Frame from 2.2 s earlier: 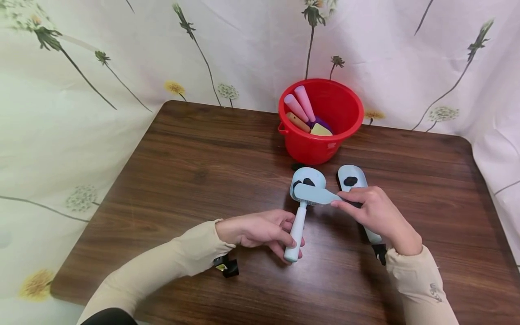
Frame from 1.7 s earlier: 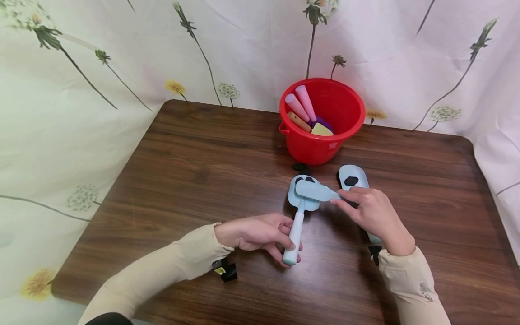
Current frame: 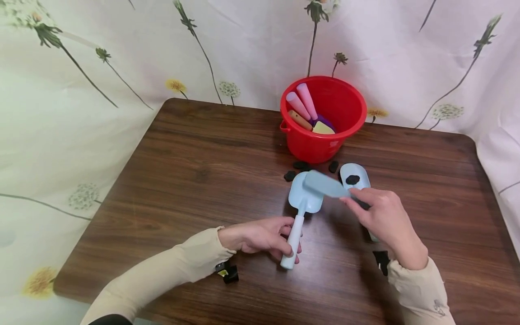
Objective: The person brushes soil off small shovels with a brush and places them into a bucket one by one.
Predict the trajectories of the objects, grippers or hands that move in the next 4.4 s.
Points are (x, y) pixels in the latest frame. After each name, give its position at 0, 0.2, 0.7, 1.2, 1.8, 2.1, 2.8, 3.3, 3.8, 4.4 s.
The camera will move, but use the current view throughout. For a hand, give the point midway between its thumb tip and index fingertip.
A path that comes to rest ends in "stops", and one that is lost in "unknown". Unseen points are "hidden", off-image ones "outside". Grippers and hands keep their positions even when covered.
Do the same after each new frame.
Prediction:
blue brush with a dark handle: (335, 189) (331, 203) (342, 185) (331, 206) (339, 191) (343, 184) (333, 200) (342, 180) (331, 204) (341, 187)
right hand: (330, 198) (330, 210) (340, 193) (328, 211) (340, 202) (342, 193) (330, 208) (341, 190) (327, 211) (341, 197)

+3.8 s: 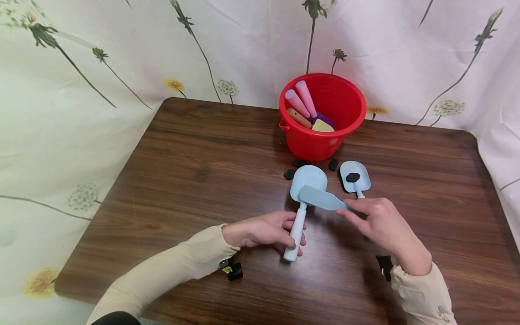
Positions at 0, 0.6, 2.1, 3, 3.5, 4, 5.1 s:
light blue shovel with a white handle: (303, 207) (305, 210) (295, 195) (300, 205) (302, 208) (303, 209) (305, 213)
blue brush with a dark handle: (331, 202) (341, 185) (346, 182) (327, 198) (341, 175) (319, 198) (317, 202)
left hand: (289, 239) (287, 243) (288, 228) (290, 239) (291, 245) (295, 241) (295, 244)
right hand: (327, 210) (340, 195) (344, 194) (322, 207) (337, 186) (316, 205) (314, 207)

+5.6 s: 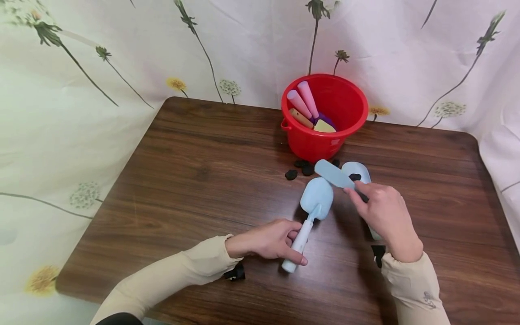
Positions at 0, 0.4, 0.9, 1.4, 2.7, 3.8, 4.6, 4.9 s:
light blue shovel with a white handle: (310, 219) (304, 206) (303, 207) (307, 213) (307, 213) (302, 217) (295, 163) (306, 151)
blue brush with a dark handle: (342, 179) (346, 182) (333, 198) (345, 182) (326, 203) (354, 194) (356, 197) (357, 197)
left hand: (293, 253) (297, 241) (294, 243) (294, 248) (293, 249) (283, 253) (282, 195) (283, 175)
right hand: (338, 190) (342, 193) (330, 206) (340, 194) (326, 208) (349, 201) (353, 204) (353, 203)

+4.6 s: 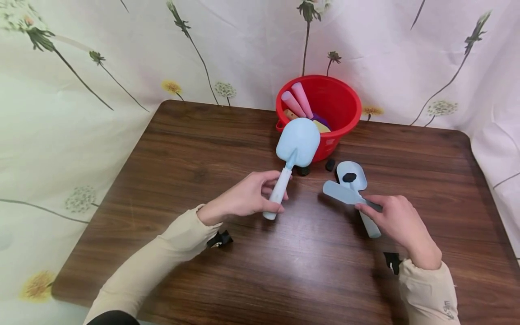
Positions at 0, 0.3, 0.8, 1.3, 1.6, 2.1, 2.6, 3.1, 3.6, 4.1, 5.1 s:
light blue shovel with a white handle: (290, 163) (300, 152) (302, 131) (307, 126) (309, 123) stops
blue brush with a dark handle: (351, 196) (351, 196) (352, 195) (351, 196) (354, 195) (377, 185) (384, 186) (380, 187) (379, 187) (379, 187) (370, 186)
light blue shovel with a pale blue handle: (357, 192) (357, 192) (357, 192) (357, 192) (357, 192) (357, 192) (357, 192) (359, 198) (356, 194) (347, 199) (329, 197)
black pebble: (349, 177) (349, 177) (349, 177) (349, 177) (349, 177) (349, 177) (349, 177) (350, 177) (350, 181) (350, 186) (334, 180)
left hand: (277, 195) (278, 176) (282, 145) (278, 129) (270, 136) (311, 209) (353, 232) (359, 235) (337, 213) (334, 219) (318, 225)
right hand: (347, 203) (348, 202) (348, 202) (347, 202) (352, 201) (375, 194) (382, 195) (379, 197) (376, 195) (377, 196) (367, 196)

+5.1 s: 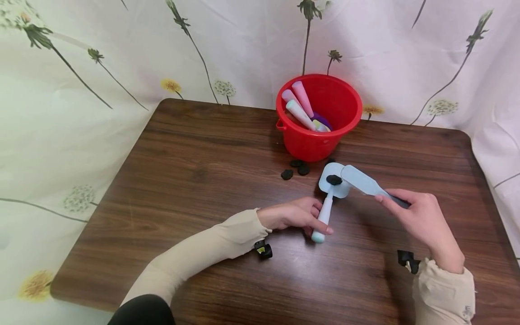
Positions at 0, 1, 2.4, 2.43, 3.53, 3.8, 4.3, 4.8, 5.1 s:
blue brush with a dark handle: (371, 186) (334, 198) (337, 196) (337, 196) (350, 178) (337, 197) (337, 189) (349, 179) (340, 195)
light blue shovel with a pale blue handle: (330, 197) (316, 206) (318, 212) (318, 212) (316, 215) (317, 213) (317, 214) (319, 217) (315, 214)
black pebble: (334, 180) (317, 182) (324, 182) (324, 182) (358, 174) stops
left hand: (318, 225) (312, 237) (311, 245) (311, 245) (310, 249) stops
right hand: (367, 196) (334, 206) (336, 203) (336, 203) (346, 189) (335, 205) (337, 197) (345, 187) (338, 203)

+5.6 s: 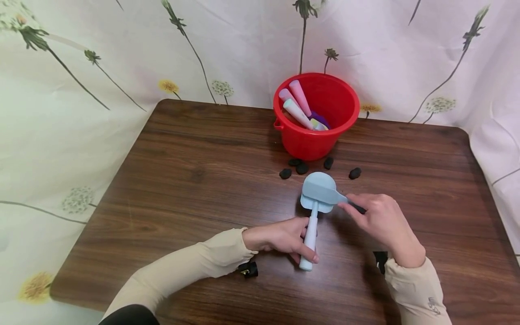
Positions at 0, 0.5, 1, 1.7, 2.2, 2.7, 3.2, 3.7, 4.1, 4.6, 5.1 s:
blue brush with a dark handle: (333, 197) (350, 177) (339, 203) (349, 180) (334, 198) (337, 188) (347, 178) (338, 199) (343, 191) (345, 185) (333, 199)
right hand: (331, 203) (345, 186) (340, 208) (348, 188) (333, 203) (336, 194) (343, 186) (337, 205) (344, 197) (341, 193) (330, 203)

